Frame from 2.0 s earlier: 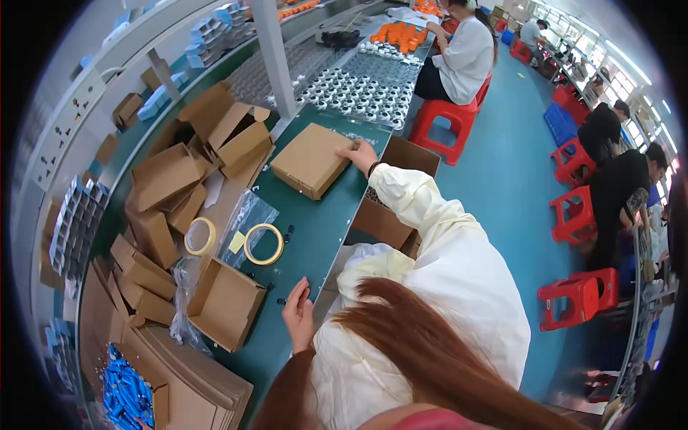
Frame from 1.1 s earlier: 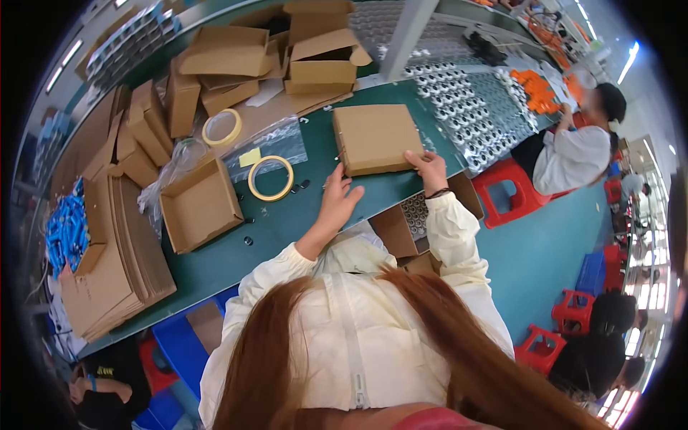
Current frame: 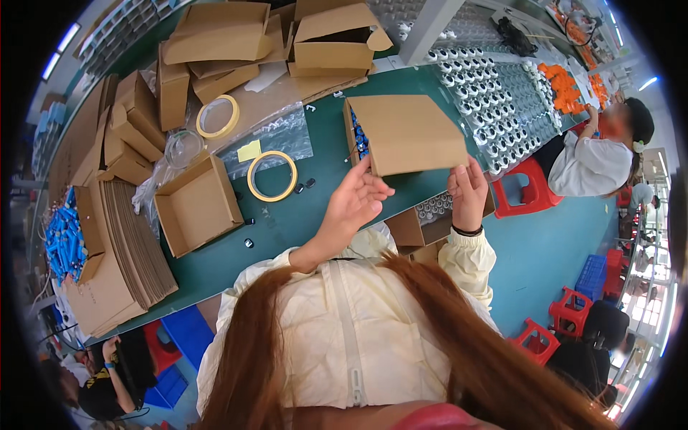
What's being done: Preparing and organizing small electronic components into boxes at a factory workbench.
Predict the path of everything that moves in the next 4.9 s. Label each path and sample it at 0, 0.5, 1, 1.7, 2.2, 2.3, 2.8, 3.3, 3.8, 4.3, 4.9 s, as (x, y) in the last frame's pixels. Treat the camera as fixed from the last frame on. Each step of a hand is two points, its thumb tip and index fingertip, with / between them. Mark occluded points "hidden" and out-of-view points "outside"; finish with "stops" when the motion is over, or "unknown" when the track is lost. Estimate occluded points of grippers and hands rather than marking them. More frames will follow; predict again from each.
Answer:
cardboard box of blue batteries: (400, 138) (396, 133) (394, 144) (400, 165) (400, 165) (404, 164) (388, 159) (392, 158) (391, 147) (398, 131) (410, 136)
left hand: (380, 204)/(370, 155) (363, 148)/(338, 103) (353, 118)/(348, 103) (355, 106)/(370, 109) (376, 89)/(384, 97) (375, 93)/(382, 98) (355, 86)/(362, 85) (345, 80)/(362, 85) (343, 90)/(370, 92) (344, 108)/(349, 98) (284, 183)/(288, 134)
right hand: (455, 166)/(456, 152) (437, 91)/(447, 69) (429, 79)/(423, 82) (448, 90)/(429, 94) (439, 96)/(428, 99) (439, 102)/(429, 103) (431, 94)/(430, 93) (436, 164)/(446, 153) (441, 154)/(441, 146) (446, 126)/(438, 126) (454, 155)/(462, 147)

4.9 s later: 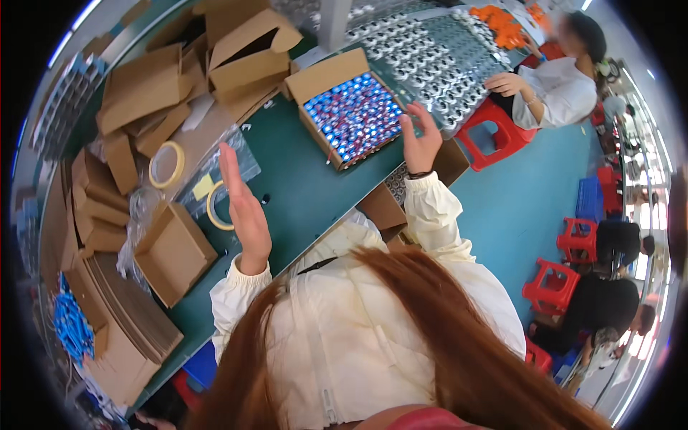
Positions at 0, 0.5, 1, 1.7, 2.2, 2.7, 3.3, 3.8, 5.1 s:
blue battery with wire lead: hidden hidden hidden hidden (359, 136) (347, 140) (242, 212) (254, 217) (236, 254)
roll of pale yellow masking tape: (228, 205) (228, 205) (228, 205) (228, 205) (228, 205) (228, 205) (228, 205) (228, 205) (242, 200)
left hand: (233, 195)/(227, 149) (270, 255)/(262, 238) (226, 268)/(221, 261) (281, 230)/(281, 221) (300, 219)/(301, 211) (290, 219)/(285, 207) (247, 218)/(256, 216) (254, 217)/(249, 211) (258, 227)/(239, 245)
right hand: (402, 116)/(408, 106) (348, 161)/(346, 141) (347, 150)/(345, 145) (342, 153)/(340, 143) (353, 131)/(353, 128) (359, 124)/(358, 119) (276, 198)/(266, 186) (270, 182)/(265, 174) (257, 209)/(254, 193)

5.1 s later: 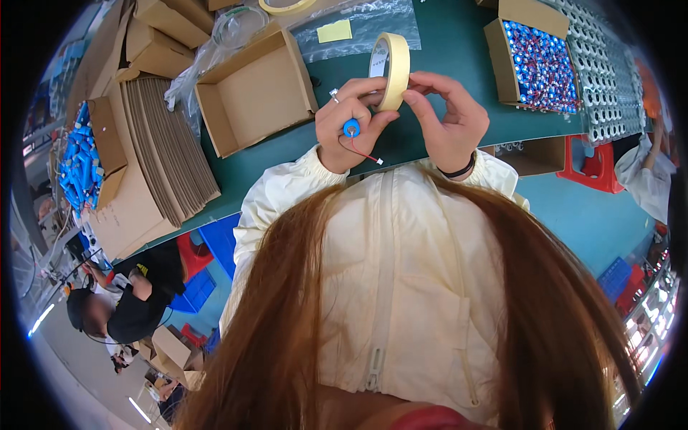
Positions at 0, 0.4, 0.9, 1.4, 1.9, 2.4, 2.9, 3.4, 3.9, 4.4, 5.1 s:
blue battery with wire lead: (351, 128) (349, 114) (345, 126) (346, 125) (362, 147) (368, 150) (357, 123) (341, 108) (333, 97) (336, 104) (349, 128)
roll of pale yellow masking tape: (389, 72) (396, 78) (398, 68) (395, 63) (394, 92) (393, 104) (415, 91) (400, 99) (388, 102) (397, 98) (408, 86)
left hand: (395, 111)/(361, 120) (397, 113)/(362, 116) (394, 112)/(358, 120) (391, 106)/(358, 119) (382, 126)/(373, 128) (393, 134)/(399, 119) (405, 125)/(368, 131) (392, 113)/(355, 119) (380, 98)/(350, 108) (389, 112)/(352, 118) (400, 130)/(355, 131)
right hand: (407, 92)/(414, 74) (413, 84)/(416, 59) (408, 100)/(428, 54) (399, 112)/(428, 55) (397, 144)/(405, 101) (398, 156)/(400, 141) (432, 85)/(416, 79) (409, 120)/(405, 91) (391, 142)/(390, 129) (396, 136)/(396, 122) (415, 115)/(402, 105)

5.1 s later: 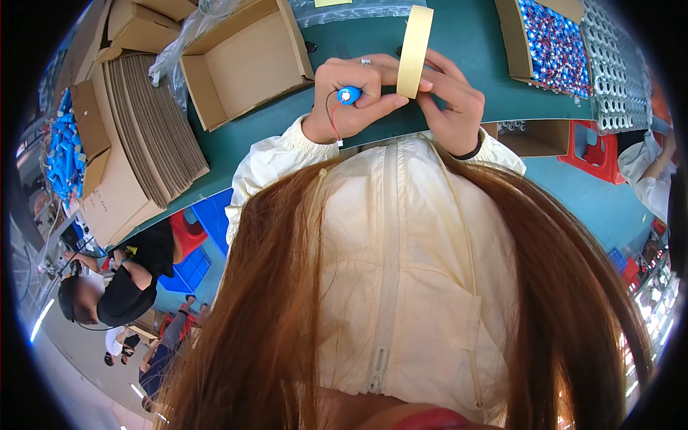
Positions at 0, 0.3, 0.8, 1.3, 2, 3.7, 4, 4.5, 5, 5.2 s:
blue battery with wire lead: (348, 95) (354, 103) (358, 111) (363, 118) (324, 60) (369, 87) (341, 68) (341, 78) (343, 104) (341, 106)
roll of pale yellow masking tape: (414, 53) (419, 55) (426, 61) (435, 73) (396, 59) (426, 63) (411, 75) (417, 86) (416, 68) (414, 68)
left hand: (404, 99)/(354, 98) (406, 102)/(361, 103) (411, 106)/(369, 108) (406, 108)/(376, 114) (381, 65)/(343, 77) (414, 99)/(371, 95) (401, 85)/(353, 86) (400, 104)/(348, 95) (408, 113)/(350, 104) (408, 114)/(350, 105)
right hand: (420, 84)/(407, 72) (423, 85)/(408, 70) (425, 83)/(413, 74) (424, 84)/(417, 74) (406, 102)/(404, 83) (468, 53)/(447, 43) (450, 63)/(430, 55) (429, 80)/(437, 48) (434, 87)/(438, 57) (428, 86)/(434, 55)

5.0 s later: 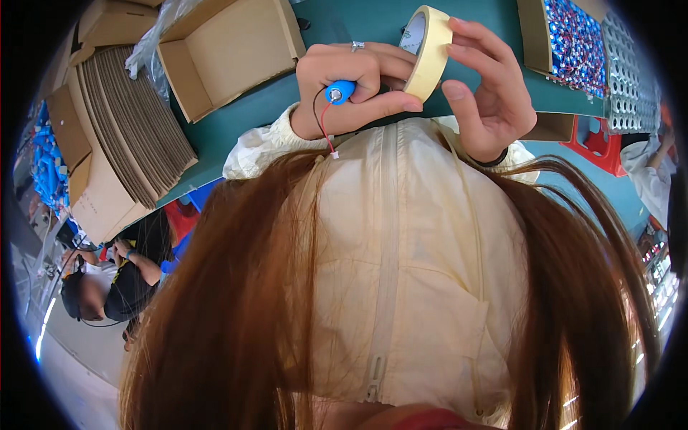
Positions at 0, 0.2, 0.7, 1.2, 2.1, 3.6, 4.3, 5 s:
blue battery with wire lead: (340, 91) (338, 94) (331, 79) (326, 70) (340, 82) (331, 56) (343, 80) (359, 89)
roll of pale yellow masking tape: (426, 54) (423, 54) (416, 78) (410, 80) (419, 68) (407, 52) (429, 56) (448, 78)
left hand: (414, 103)/(348, 92) (414, 105)/(348, 94) (406, 98)/(341, 90) (399, 102)/(339, 85) (413, 108)/(343, 87) (402, 76)/(340, 73) (406, 107)/(348, 94) (412, 120)/(363, 98)
right hand: (446, 76)/(453, 43) (439, 74)/(449, 41) (438, 61)/(432, 31) (431, 40)/(400, 24) (436, 32)/(405, 27) (416, 42)/(406, 33) (444, 23)/(429, 10) (486, 50)/(475, 20)

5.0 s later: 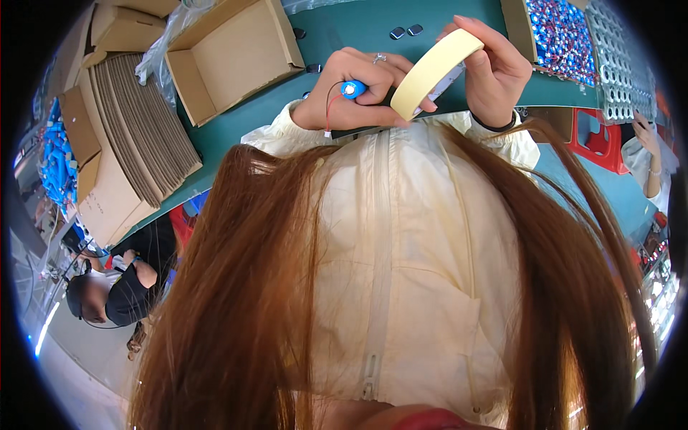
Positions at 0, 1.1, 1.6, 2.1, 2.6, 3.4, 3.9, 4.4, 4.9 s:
blue battery with wire lead: (353, 89) (349, 80) (355, 97) (366, 105) (365, 106) (357, 114) (349, 101) (312, 75) (305, 57)
roll of pale yellow masking tape: (435, 74) (432, 63) (400, 37) (386, 32) (387, 34) (394, 39) (398, 35) (402, 49) (414, 46)
left hand: (404, 118)/(356, 97) (411, 106)/(353, 91) (411, 89)/(365, 88) (408, 76)/(379, 79) (406, 82)/(380, 82) (412, 88)/(376, 88) (410, 90)/(359, 90) (381, 103)/(328, 93) (352, 79)/(338, 78)
right hand: (470, 46)/(457, 18) (443, 75)/(452, 34) (421, 64)/(425, 52) (411, 56)/(423, 50) (416, 51)/(428, 51) (424, 67)/(437, 57) (413, 52)/(428, 31) (448, 32)/(436, 1) (461, 63)/(461, 24)

